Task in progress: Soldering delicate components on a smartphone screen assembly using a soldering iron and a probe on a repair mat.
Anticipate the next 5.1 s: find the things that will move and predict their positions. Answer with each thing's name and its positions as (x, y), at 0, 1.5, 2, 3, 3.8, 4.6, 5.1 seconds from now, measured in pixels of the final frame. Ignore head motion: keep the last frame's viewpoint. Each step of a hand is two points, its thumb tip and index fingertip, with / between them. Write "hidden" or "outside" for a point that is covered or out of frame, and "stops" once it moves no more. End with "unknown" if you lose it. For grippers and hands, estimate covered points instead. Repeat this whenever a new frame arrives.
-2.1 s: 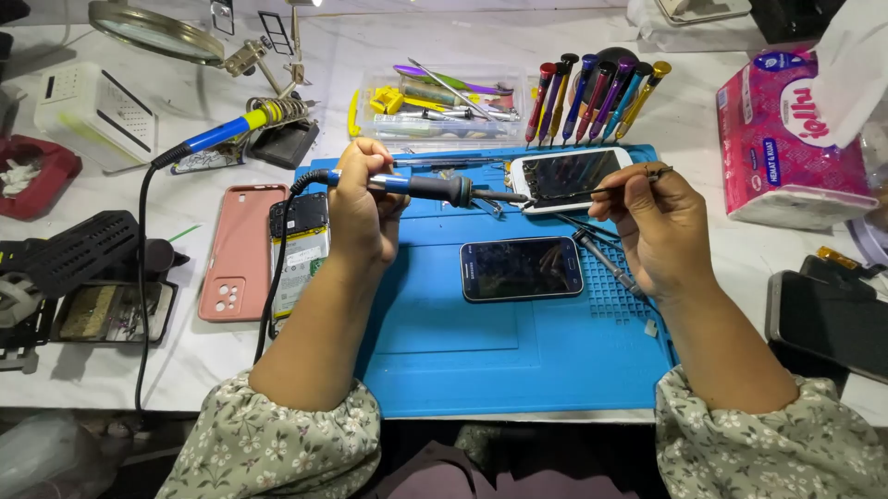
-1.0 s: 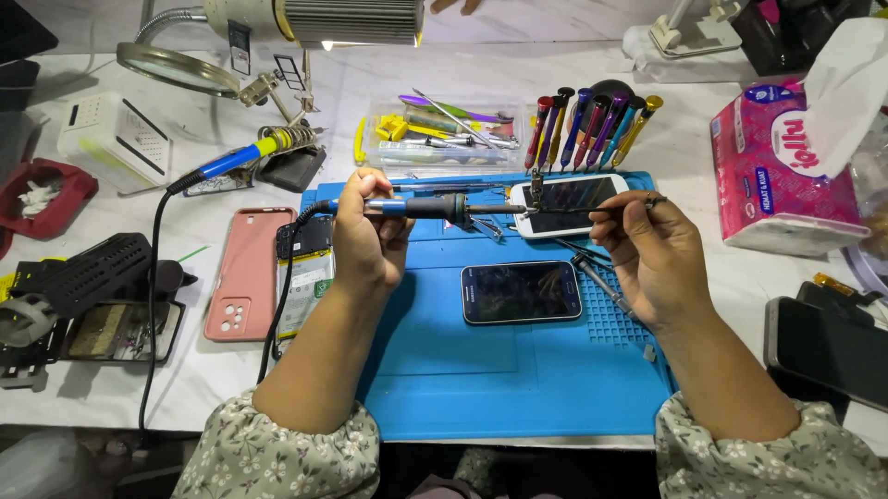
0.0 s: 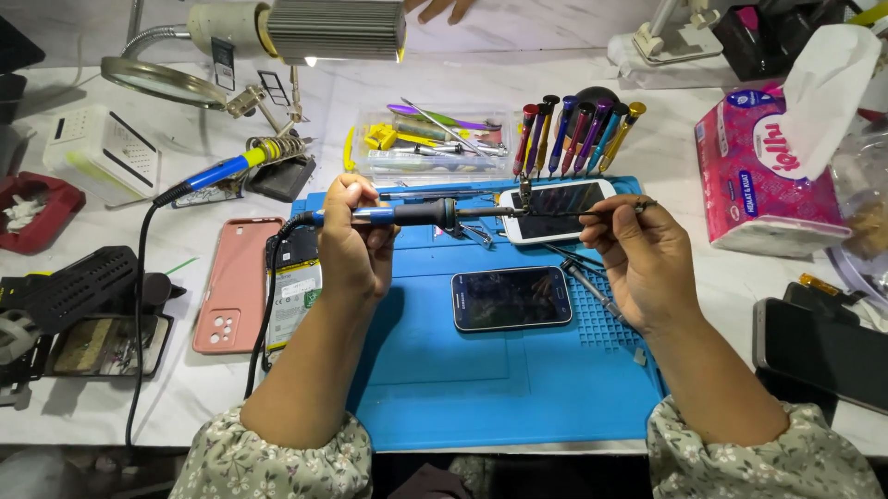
blue and black soldering iron: (409, 215) (413, 211) (431, 204) (450, 239) (448, 242) (450, 243) (459, 249)
thin black cable with small circuit board: (573, 213) (574, 210) (588, 195) (589, 228) (572, 240) (567, 251) (566, 250)
left hand: (357, 182)/(368, 199) (364, 187)/(375, 200) (370, 182)/(387, 204) (400, 217)/(417, 236) (400, 213)/(415, 237) (407, 213)/(421, 237) (425, 222)/(435, 245)
right hand: (624, 207)/(600, 208) (621, 206)/(600, 209) (639, 201)/(614, 197) (634, 194)/(607, 212) (597, 210)/(584, 223) (582, 222)/(576, 223) (581, 220)/(580, 221)

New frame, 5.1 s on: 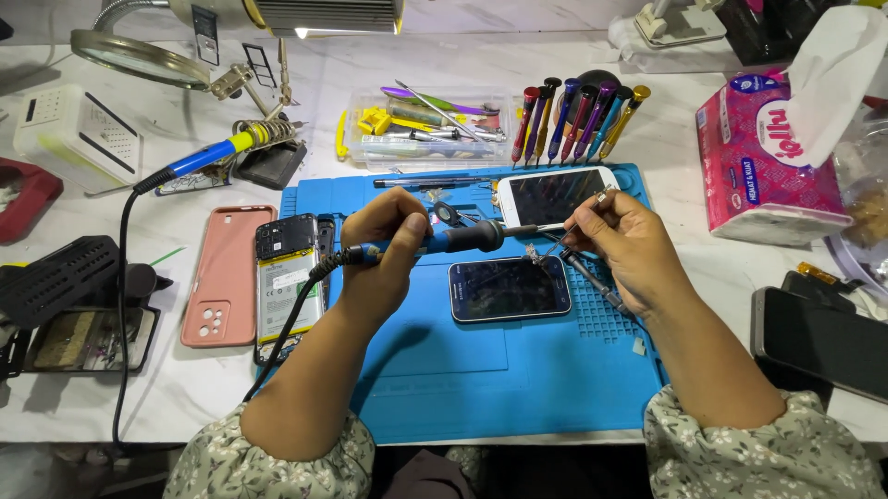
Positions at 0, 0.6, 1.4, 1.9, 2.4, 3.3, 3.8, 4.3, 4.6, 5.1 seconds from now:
blue and black soldering iron: (455, 238) (454, 258) (462, 260) (464, 263) (472, 284) (473, 280) (468, 276) (474, 279) (476, 283) (482, 290)
left hand: (419, 211)/(431, 234) (441, 228)/(434, 258) (459, 238)/(445, 268) (448, 238)/(440, 273) (476, 273)/(463, 296) (477, 265)/(461, 293) (463, 256)/(451, 287) (472, 261)/(460, 292) (477, 266)/(464, 294) (479, 287)/(475, 301)
right hand: (580, 208)/(579, 209) (586, 202)/(588, 207) (594, 196)/(595, 202) (601, 194)/(600, 203) (596, 198)/(597, 209) stops

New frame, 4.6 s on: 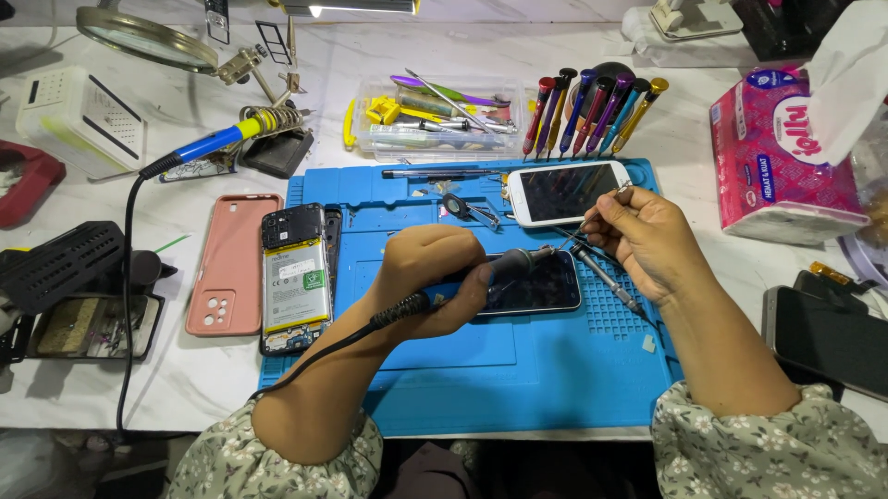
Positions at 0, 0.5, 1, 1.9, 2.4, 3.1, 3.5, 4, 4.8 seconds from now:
blue and black soldering iron: (487, 274) (493, 282) (495, 279) (529, 253) (538, 257) stops
thin black cable with small circuit board: (579, 229) (580, 227) (581, 222) (636, 185) (643, 186) (653, 185) (651, 187) (651, 186) (644, 184)
left hand: (489, 257)/(474, 286) (490, 279)/(486, 293) (489, 284)/(491, 295) (518, 287)/(520, 283) (523, 293)/(529, 290) (525, 299)/(523, 289) (527, 299)/(523, 292) (525, 295)/(524, 290) (521, 292)/(525, 292)
right hand: (603, 194)/(605, 203) (605, 193)/(604, 202) (609, 190)/(610, 201) (686, 164)/(677, 167) (704, 162)/(696, 164) (707, 164)/(705, 169) (705, 164)/(700, 168) stops

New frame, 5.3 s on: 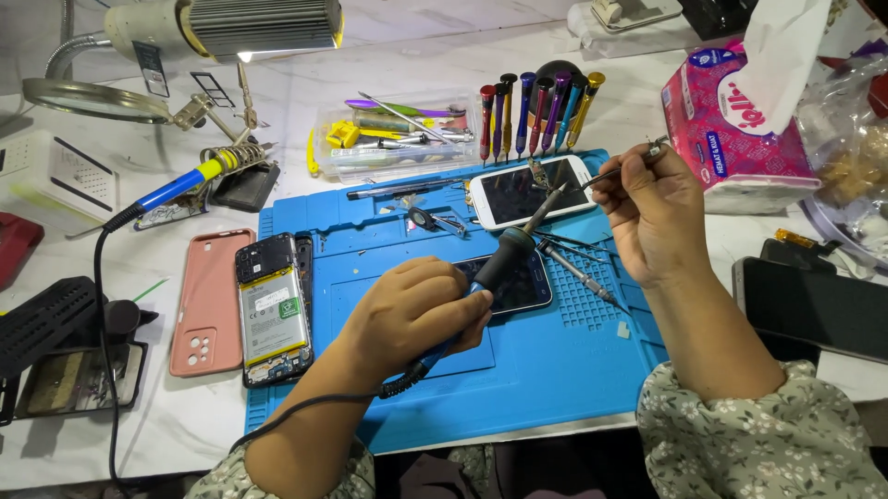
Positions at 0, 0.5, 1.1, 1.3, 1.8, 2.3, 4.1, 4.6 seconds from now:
thin black cable with small circuit board: (586, 184) (591, 184) (597, 178) stops
right hand: (630, 156)/(630, 159) (642, 154)/(639, 157) (646, 149)/(639, 154) (650, 148)/(643, 153) (650, 146)/(646, 151) (652, 145)/(648, 151) (642, 148)/(634, 156) (634, 153)/(627, 157)

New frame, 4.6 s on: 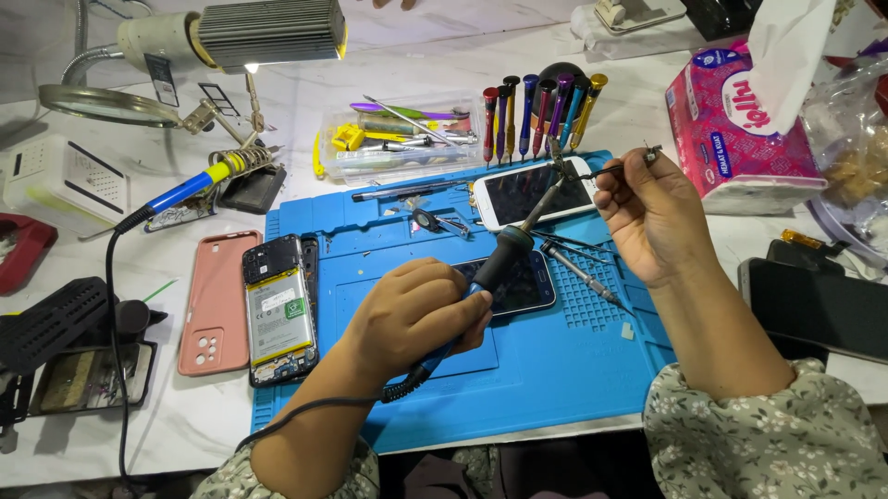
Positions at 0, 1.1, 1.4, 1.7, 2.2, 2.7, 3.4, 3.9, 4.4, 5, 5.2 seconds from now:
blue and black soldering iron: (494, 266) (444, 245) (438, 242) (435, 241) (435, 241) (429, 231) (432, 231) (418, 229) stops
thin black cable with small circuit board: (594, 175) (594, 186) (593, 183) (594, 176) (596, 180) (597, 177) (593, 181) (593, 187) (592, 194) stops
left hand: (485, 302)/(486, 300) (411, 247)/(424, 250) (407, 244)/(418, 247) (405, 243)/(416, 246) (408, 241)/(418, 242) (394, 231)/(405, 235) (396, 233)/(407, 236) (381, 221)/(394, 228) stops
right hand: (635, 154)/(629, 159) (637, 158)/(629, 160) (643, 156)/(635, 159) (648, 154)/(643, 157) (654, 161)/(657, 162) (657, 158)/(660, 162) (651, 164)/(654, 166) (655, 169)/(655, 170) (654, 174)/(655, 172) (636, 177)/(640, 178) (640, 176)/(640, 176)

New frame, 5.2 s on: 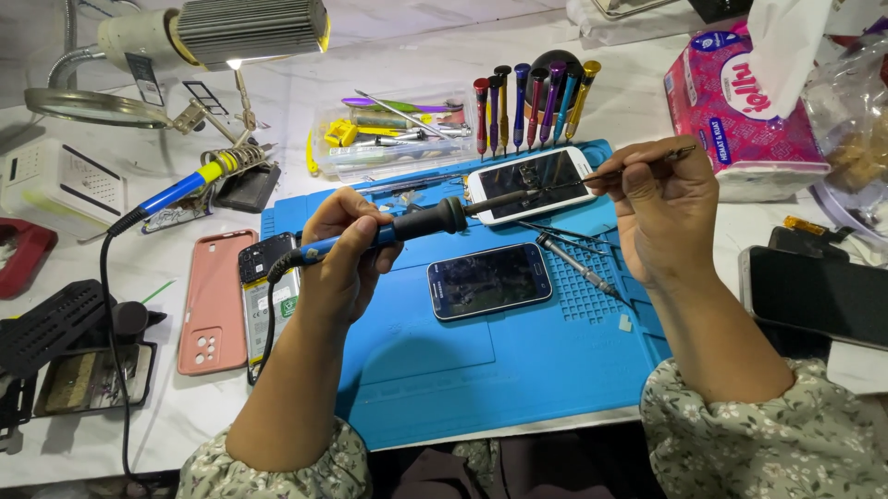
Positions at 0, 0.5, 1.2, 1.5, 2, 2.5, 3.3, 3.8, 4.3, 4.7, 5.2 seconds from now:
blue and black soldering iron: (408, 227) (412, 231) (406, 229) (406, 229) (396, 238) (408, 257) (408, 260) (381, 246) (353, 230) (367, 240) (412, 263)
thin black cable with small circuit board: (583, 180) (583, 181) (584, 181) (583, 183) (579, 189) (529, 247) (521, 258) stops
left hand: (370, 218)/(383, 222) (375, 225)/(386, 229) (369, 222)/(380, 227) (371, 224)/(381, 228) (359, 230)/(373, 237) (389, 222)/(391, 250) (395, 225)/(388, 250) (356, 209)/(358, 233) (315, 199)/(324, 219) (335, 208)/(338, 229) (396, 224)/(394, 252)
right hand: (637, 162)/(638, 163) (639, 161)/(639, 163) (641, 160)/(641, 162) (637, 161)/(638, 161) (629, 159)/(630, 160) (538, 210)/(544, 194) (522, 229)/(526, 209) (523, 228)/(527, 207) (527, 228)/(536, 203) (531, 224)/(541, 196) (524, 226)/(536, 197)

